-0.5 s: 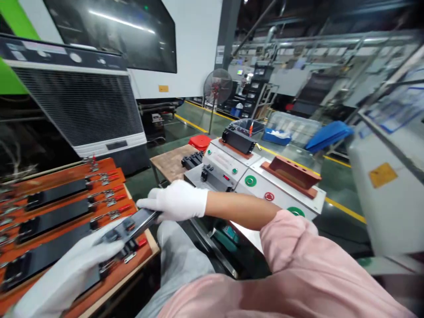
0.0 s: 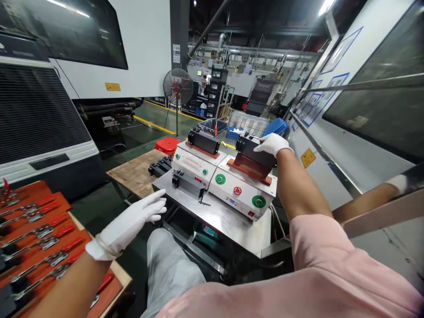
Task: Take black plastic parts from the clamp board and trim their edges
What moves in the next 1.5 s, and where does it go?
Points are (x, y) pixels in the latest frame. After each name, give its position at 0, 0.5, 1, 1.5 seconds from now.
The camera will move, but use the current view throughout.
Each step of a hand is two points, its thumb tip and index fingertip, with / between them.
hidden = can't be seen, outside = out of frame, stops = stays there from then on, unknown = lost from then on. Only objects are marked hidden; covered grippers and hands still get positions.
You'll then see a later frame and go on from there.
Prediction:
black plastic part: (255, 152) (251, 161) (256, 161) (256, 161)
thin metal trimming tool: hidden hidden (264, 206) (247, 209)
left hand: (169, 206)/(163, 193) (172, 195)/(167, 193) (224, 193)/(219, 179) (224, 217)/(223, 208)
right hand: (256, 150)/(260, 144) (252, 162)/(253, 157) (261, 202)/(260, 202) (242, 201)/(241, 201)

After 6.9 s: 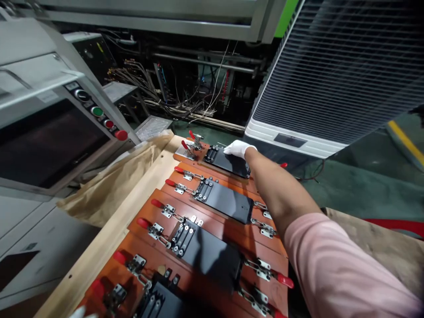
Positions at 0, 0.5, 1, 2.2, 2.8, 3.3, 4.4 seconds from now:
thin metal trimming tool: hidden (254, 158) hidden hidden hidden hidden (314, 214)

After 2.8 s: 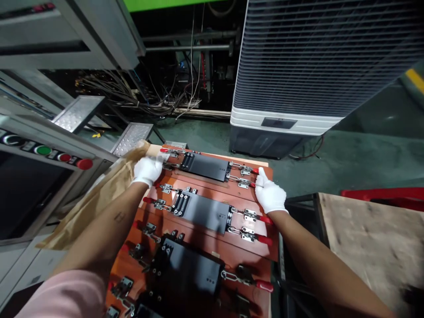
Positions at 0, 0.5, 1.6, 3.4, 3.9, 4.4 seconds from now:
black plastic part: (202, 212) (202, 212) (202, 212) hidden outside hidden
left hand: (162, 158)/(158, 163) (155, 174)/(149, 182) (136, 189)/(136, 200) unknown
right hand: (259, 177)/(261, 169) (258, 177)/(261, 168) (273, 216)/(273, 230) unknown

